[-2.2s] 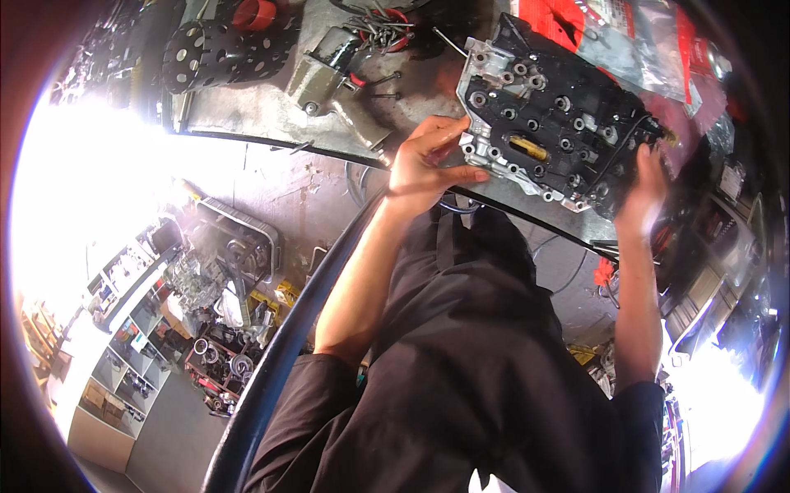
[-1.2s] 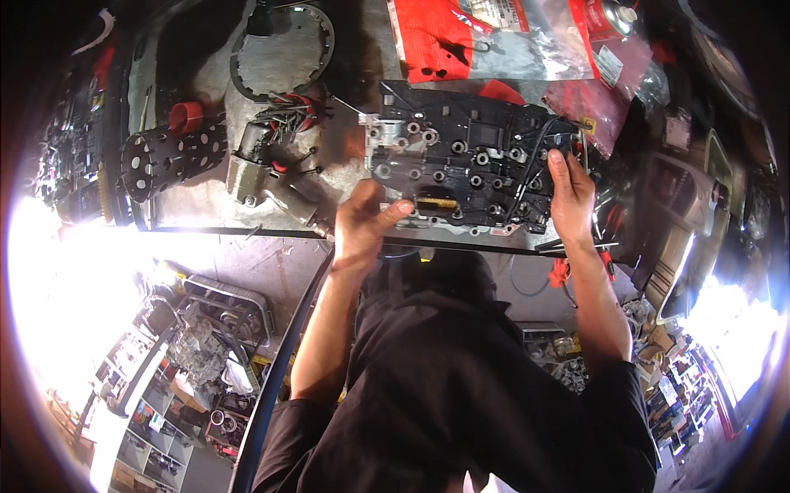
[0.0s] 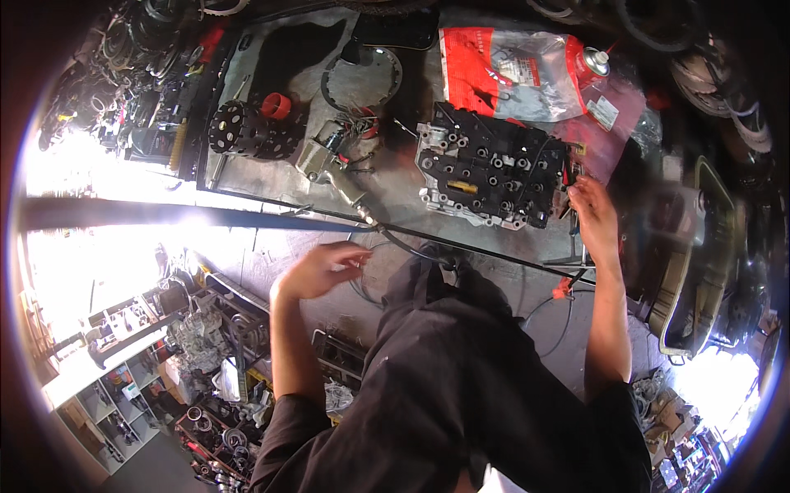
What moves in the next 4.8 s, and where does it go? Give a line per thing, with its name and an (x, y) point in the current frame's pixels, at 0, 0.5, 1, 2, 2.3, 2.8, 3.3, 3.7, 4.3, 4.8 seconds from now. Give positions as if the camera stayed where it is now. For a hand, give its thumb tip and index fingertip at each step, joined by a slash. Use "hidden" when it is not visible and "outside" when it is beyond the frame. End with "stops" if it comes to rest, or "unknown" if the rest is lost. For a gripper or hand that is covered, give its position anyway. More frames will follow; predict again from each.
orange air blow gun: (563, 288) (563, 288) (563, 288) (563, 288) (563, 288) (563, 288) (563, 288) (566, 289) (563, 335) (426, 334)
left hand: (359, 269)/(366, 248) (370, 160)/(375, 155) (372, 159)/(379, 153) (669, 284)/(668, 232) (692, 245)/(691, 249) (686, 252)/(684, 248) (702, 269)/(696, 264) (499, 283)/(502, 269) (334, 297)/(339, 296) (349, 271)/(355, 271)
right hand: (573, 189)/(577, 180) (638, 289)/(638, 278) (616, 351)/(615, 342) (703, 264)/(703, 259) (693, 233)/(691, 234) (708, 282)/(708, 275) (701, 306)/(707, 296) (569, 309)/(583, 287) (567, 324)/(580, 310) (423, 349)/(434, 329)

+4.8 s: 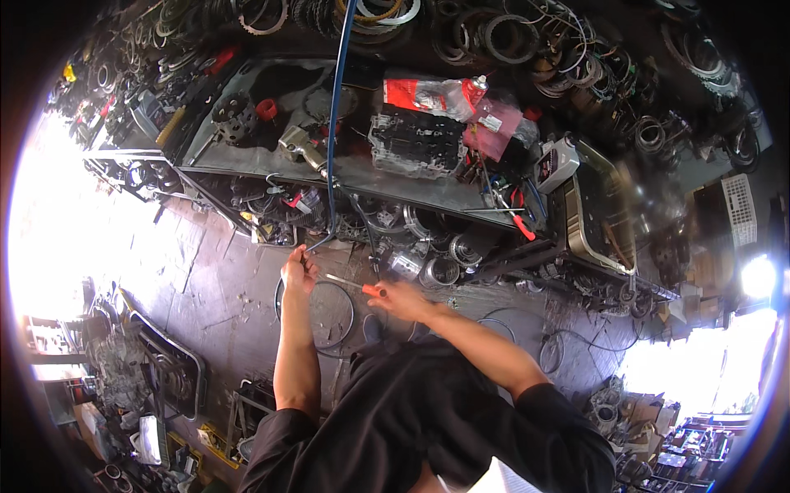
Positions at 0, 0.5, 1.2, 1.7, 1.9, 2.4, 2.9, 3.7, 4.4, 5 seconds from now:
orange air blow gun: (372, 291) (358, 290) (374, 299) (386, 292) (387, 296) (394, 280) (429, 257) (512, 232) (493, 224) (493, 224)
long steel bolt: hidden hidden hidden hidden hidden hidden hidden hidden (429, 194) (454, 181)
long steel bolt: hidden hidden hidden hidden hidden hidden hidden hidden (420, 200) (401, 189)
left hand: (297, 249)/(303, 247) (300, 274)/(306, 273) (303, 271)/(310, 270) (314, 270)/(320, 270) (305, 267)/(309, 263) (304, 263)/(309, 260) (345, 251)/(350, 247) (421, 210)/(426, 206) (427, 199)/(425, 208) (395, 194)/(405, 187)
right hand: (371, 304)/(378, 288) (360, 306)/(370, 292) (378, 304)/(386, 291) (387, 303)/(391, 289) (390, 306)/(395, 291) (392, 298)/(400, 285) (431, 264)/(436, 251) (506, 247)/(520, 232) (435, 196)/(437, 187) (458, 189)/(462, 178)

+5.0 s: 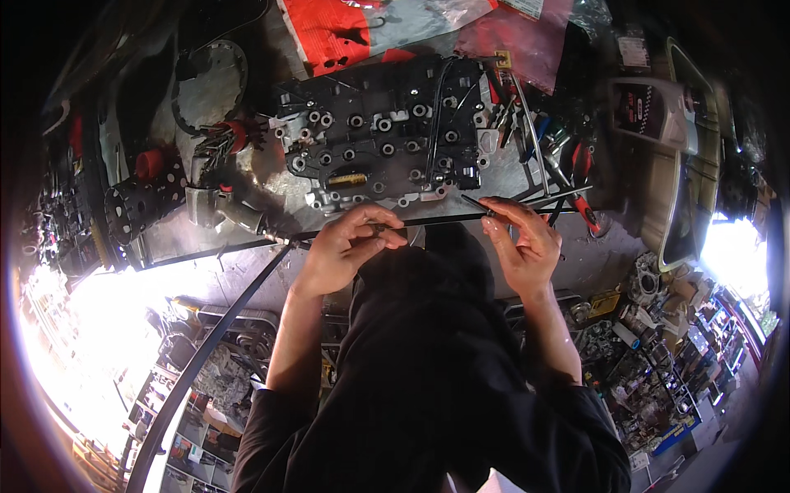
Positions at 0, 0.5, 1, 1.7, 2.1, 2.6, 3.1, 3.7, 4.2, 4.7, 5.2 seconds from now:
metal T-handle socket wrench: (535, 142) (535, 142) (535, 142) (535, 142) (535, 142) (535, 142) (535, 142) (535, 142) (537, 135) (539, 129) (665, 236)
long steel bolt: (476, 205) (457, 186) (454, 191) (465, 199) (452, 198) (448, 192) (449, 182) (442, 181) hidden hidden hidden
long steel bolt: (388, 229) (332, 214) (270, 178) (269, 161) (318, 120) (317, 115) (319, 113) (317, 108) (311, 108) hidden hidden
left hand: (381, 243)/(392, 223) (327, 218)/(331, 202) (267, 176)/(258, 160) (272, 167)/(255, 151) (322, 125)/(301, 118) (319, 121)/(301, 116) (322, 118)/(308, 112) (322, 112)/(310, 107) (312, 113)/(306, 104) (290, 175)/(273, 164) (307, 190)/(284, 179)
right hand: (485, 221)/(492, 201) (466, 199)/(465, 184) (471, 196)/(466, 187) (474, 205)/(473, 200) (461, 201)/(469, 199) (461, 196)/(461, 189) (461, 187)/(459, 180) (450, 182)/(459, 176) (521, 160)/(524, 149) (550, 155)/(559, 135) (732, 236)/(722, 220)

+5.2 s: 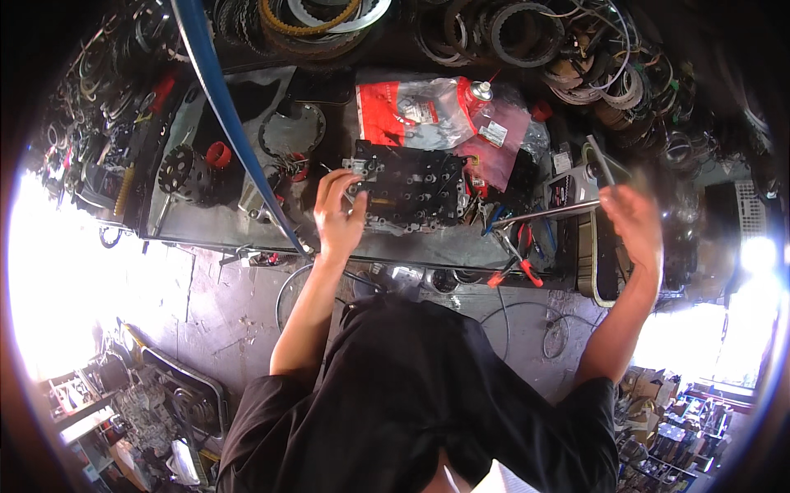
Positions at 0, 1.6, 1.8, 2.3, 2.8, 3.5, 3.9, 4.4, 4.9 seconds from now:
metal T-handle socket wrench: (562, 211) (502, 188) (502, 193) (491, 188) (495, 190) (491, 191) (497, 198) (492, 198) (490, 196)
left hand: (363, 194)/(360, 177) (524, 188)/(507, 183) (534, 191)/(517, 186) (538, 182)/(522, 177) (537, 183)/(527, 176) (534, 181)/(528, 172) (544, 190)/(537, 175) (540, 191)/(534, 181) (539, 187)/(530, 172)
right hand: (604, 195)/(600, 198) (558, 181)/(559, 169) (550, 122)/(553, 128) (518, 145)/(548, 158) (520, 145)/(556, 153) (523, 170)/(555, 175) (534, 170)/(567, 176) (522, 182)/(554, 188) (525, 173)/(548, 179)

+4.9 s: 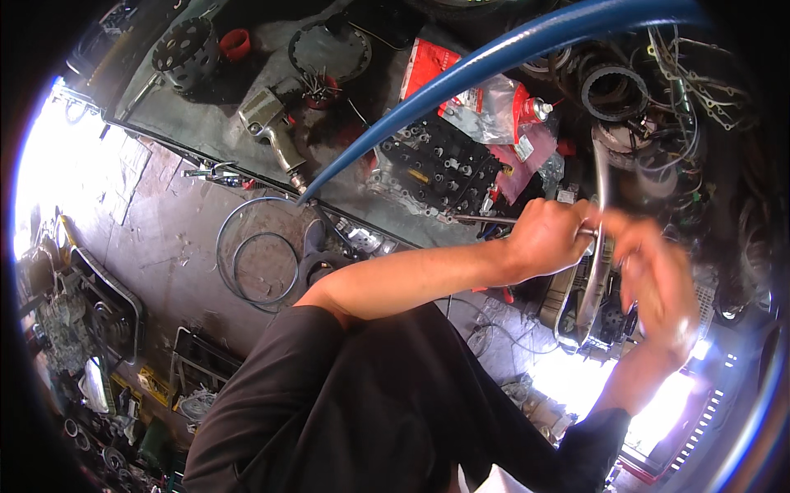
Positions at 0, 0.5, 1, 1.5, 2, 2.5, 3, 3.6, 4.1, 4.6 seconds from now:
metal T-handle socket wrench: (546, 226) (544, 224) (547, 223) (522, 139) (497, 97) (497, 93) (502, 98) (495, 96) (491, 99) (485, 95)
left hand: (584, 236)/(582, 220) (582, 234)/(578, 223) (589, 231)/(578, 224) (598, 142)/(591, 133) (576, 95)/(564, 88) (573, 89)/(558, 79) (576, 91)/(564, 82) (566, 92)/(558, 82) (566, 100)/(556, 89) (558, 99)/(548, 88)
right hand: (623, 245)/(624, 252) (614, 256)/(603, 247) (625, 227)/(627, 232) (619, 147)/(614, 116) (579, 73)/(573, 54) (585, 70)/(573, 50) (617, 52)/(612, 62) (610, 50)/(600, 47) (580, 33)/(591, 66) (579, 33)/(587, 82)

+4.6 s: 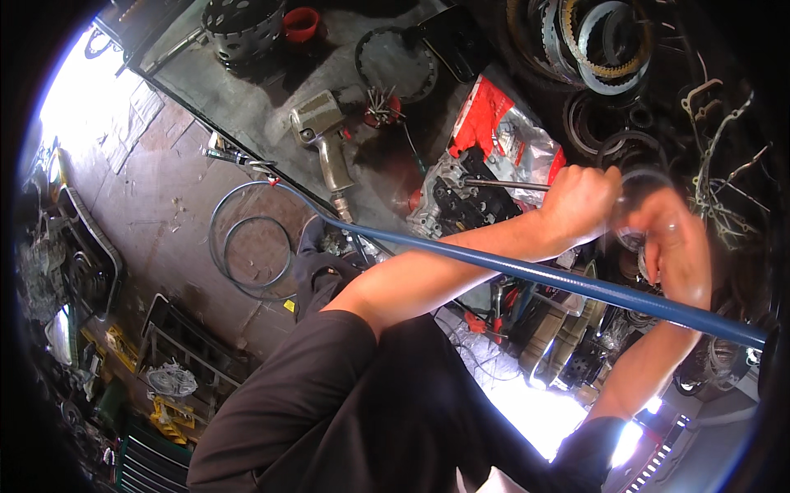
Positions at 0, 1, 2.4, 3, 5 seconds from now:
metal T-handle socket wrench: (555, 189) (555, 191) (554, 183) (552, 175) (502, 168)
left hand: (608, 205)/(603, 191) (603, 203)/(599, 193) (462, 205)/(440, 151) (462, 202)/(448, 157) (463, 202)/(452, 159)
right hand: (664, 194)/(647, 225) (663, 192)/(647, 225) (584, 169)/(599, 180) (594, 141)/(611, 164) (619, 140)/(625, 140)

